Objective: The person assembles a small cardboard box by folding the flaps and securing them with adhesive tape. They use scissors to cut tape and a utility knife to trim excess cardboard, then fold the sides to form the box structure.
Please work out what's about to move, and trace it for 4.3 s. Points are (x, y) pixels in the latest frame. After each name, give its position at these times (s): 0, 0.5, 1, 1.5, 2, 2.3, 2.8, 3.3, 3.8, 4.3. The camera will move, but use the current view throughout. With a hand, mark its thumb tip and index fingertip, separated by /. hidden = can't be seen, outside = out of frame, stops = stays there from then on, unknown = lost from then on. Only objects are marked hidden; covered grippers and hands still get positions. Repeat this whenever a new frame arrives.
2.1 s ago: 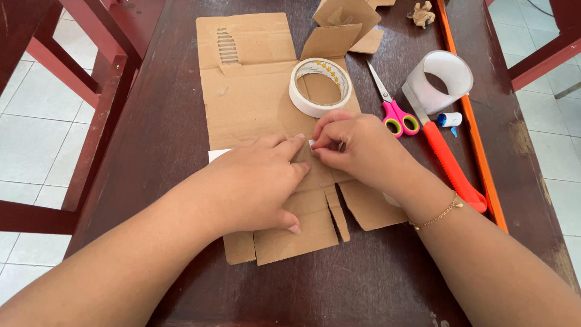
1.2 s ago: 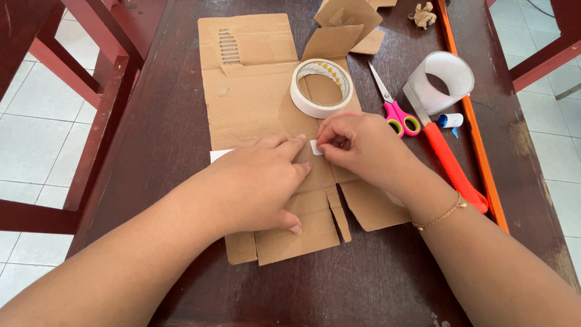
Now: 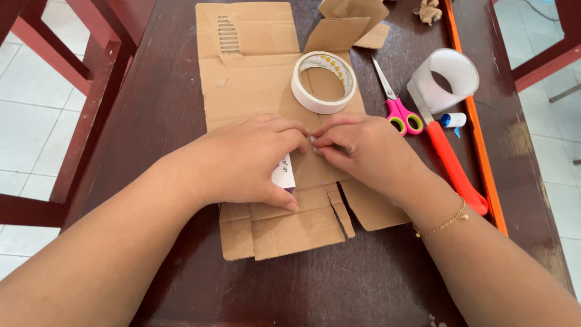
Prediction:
small white square of tape backing paper: (313, 141) (311, 141) (313, 143) (312, 140) (319, 140) (365, 122) (371, 144) (371, 144) hidden hidden
left hand: (294, 210)/(309, 147) (287, 209)/(301, 150) (288, 210)/(301, 150) (286, 209)/(301, 150) (287, 210)/(301, 150) (289, 209)/(302, 150) (289, 207)/(304, 149) (290, 211)/(305, 149) (293, 212)/(319, 154) (300, 214)/(327, 165)
right hand: (323, 153)/(319, 144) (322, 154)/(317, 145) (323, 148)/(320, 143) (317, 154)/(321, 148) (330, 141)/(331, 139) (373, 120)/(378, 123) (383, 161)/(401, 154) (353, 221)/(348, 207) (329, 145)/(331, 136) (324, 141)/(327, 125)

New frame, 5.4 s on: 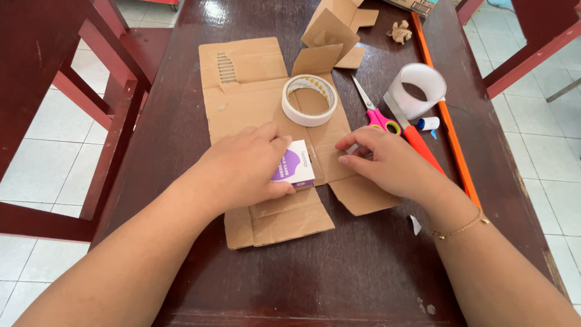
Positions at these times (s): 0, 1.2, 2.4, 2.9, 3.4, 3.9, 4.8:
flattened brown cardboard sheet with flaps: (277, 134) (277, 134) (277, 134) (277, 134) (285, 128) (280, 117) (278, 117)
small purple and white product box: (282, 165) (285, 164) (289, 163) (289, 161) (289, 163) (287, 162) (284, 153)
white double-sided tape roll with yellow-printed core: (309, 100) (309, 100) (427, 96) (424, 146) stops
small white square of tape backing paper: (353, 149) hidden (396, 177) stops
left hand: (287, 191)/(288, 139) (294, 191)/(291, 137) (297, 192)/(292, 138) (298, 191)/(293, 137) (296, 192)/(292, 138) (292, 190)/(292, 139) (279, 180)/(292, 139)
right hand: (344, 161)/(341, 150) (365, 155)/(367, 148) (422, 125)/(431, 121) (373, 163)/(398, 161) (340, 223)/(319, 156) (311, 200)/(300, 170) (301, 168)/(301, 144)

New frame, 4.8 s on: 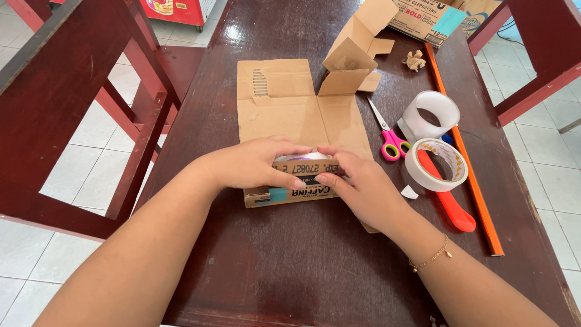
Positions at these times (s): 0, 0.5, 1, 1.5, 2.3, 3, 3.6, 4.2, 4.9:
flattened brown cardboard sheet with flaps: (303, 130) (302, 130) (304, 129) (298, 129) (300, 136) (309, 125) (310, 128) (311, 118) (302, 126)
small purple and white product box: (303, 163) (302, 163) (303, 163) (295, 163) (298, 164) (298, 159) (295, 158) (296, 154) (292, 160)
left hand: (302, 189)/(312, 151) (299, 186)/(312, 151) (297, 183)/(309, 151) (251, 178)/(228, 203) (282, 170)/(277, 189) (281, 166)/(262, 174) (283, 133)/(247, 147) (303, 139)/(250, 125) (273, 136)/(246, 140)
right hand: (322, 178)/(321, 156) (321, 179)/(319, 153) (317, 191)/(314, 166) (315, 190)/(313, 167) (319, 193)/(318, 169) (315, 187)/(315, 165) (312, 187)/(312, 164) (309, 184)/(310, 162) (313, 189)/(311, 166)

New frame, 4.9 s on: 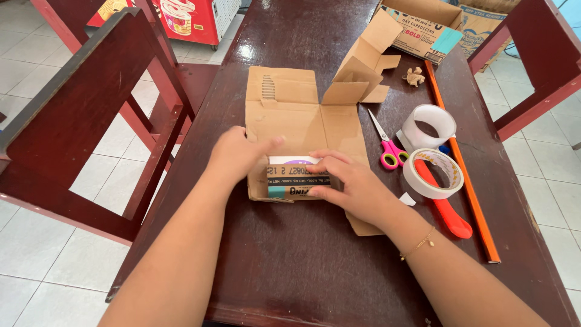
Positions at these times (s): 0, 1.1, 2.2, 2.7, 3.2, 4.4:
flattened brown cardboard sheet with flaps: (305, 134) (261, 161) (255, 163) stops
small purple and white product box: (294, 165) (302, 172) stops
left hand: (278, 143)/(253, 148) (284, 220)/(303, 189) (264, 213)/(261, 201) (240, 210)/(237, 203) (237, 203)/(235, 196) (294, 204)/(289, 195)
right hand: (314, 193)/(312, 172) (347, 173)/(320, 155) (304, 216)/(304, 187) (305, 215)/(305, 187) (305, 211)/(308, 190) (328, 212)/(317, 190)

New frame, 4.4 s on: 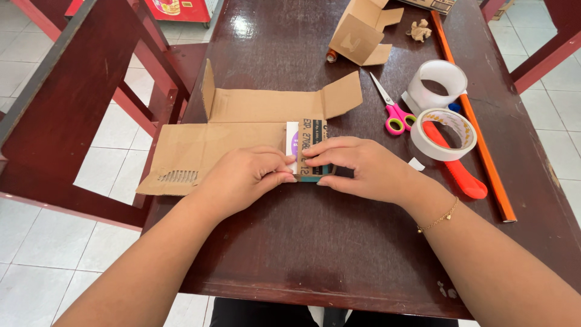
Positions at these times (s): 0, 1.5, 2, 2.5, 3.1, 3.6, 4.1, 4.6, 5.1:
flattened brown cardboard sheet with flaps: (248, 141) (242, 144) (246, 140) (252, 141) (255, 140) (245, 132) (234, 134) stops
left hand: (290, 179)/(284, 171) (259, 206)/(255, 161) (240, 187)/(231, 183) (247, 172)/(237, 172) (256, 148)/(242, 146) (313, 188)/(305, 132) (308, 192)/(298, 135) stops
right hand: (325, 184)/(313, 163) (307, 193)/(313, 169) (308, 182)/(318, 168) (311, 179)/(300, 139) (309, 180)/(301, 139) (309, 179)/(315, 162) (328, 159)/(334, 137) (324, 185)/(322, 167) (323, 186)/(325, 173)

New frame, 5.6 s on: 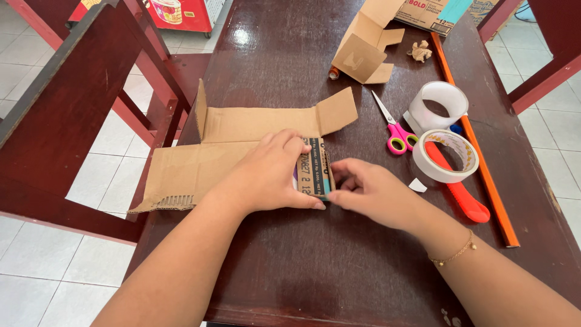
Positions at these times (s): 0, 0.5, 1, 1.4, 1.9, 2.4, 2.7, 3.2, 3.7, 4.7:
flattened brown cardboard sheet with flaps: (239, 154) (238, 154) (242, 154) (255, 146) (282, 111) (293, 108) (301, 101) (298, 103) (301, 100) (302, 95)
small purple and white product box: (298, 171) (297, 171) (298, 175) (301, 171) (301, 131) (305, 132) (310, 123) (309, 126) (312, 125) (311, 119)
left hand: (317, 209)/(304, 149) (318, 208)/(304, 151) (329, 191)/(306, 149) (323, 181)/(313, 148) (314, 177)/(310, 140) (303, 170)/(311, 143) (307, 159)/(316, 134) (312, 158)/(316, 136) (304, 172)/(320, 134) (296, 160)/(312, 132)
right hand: (333, 198)/(328, 172) (338, 185)/(331, 154) (338, 171)/(334, 152) (347, 195)/(333, 179) (331, 186)/(309, 162) (419, 133)/(416, 123) (419, 131)/(427, 126) (318, 183)/(326, 177) (332, 160)/(336, 157) (443, 148)/(452, 148)

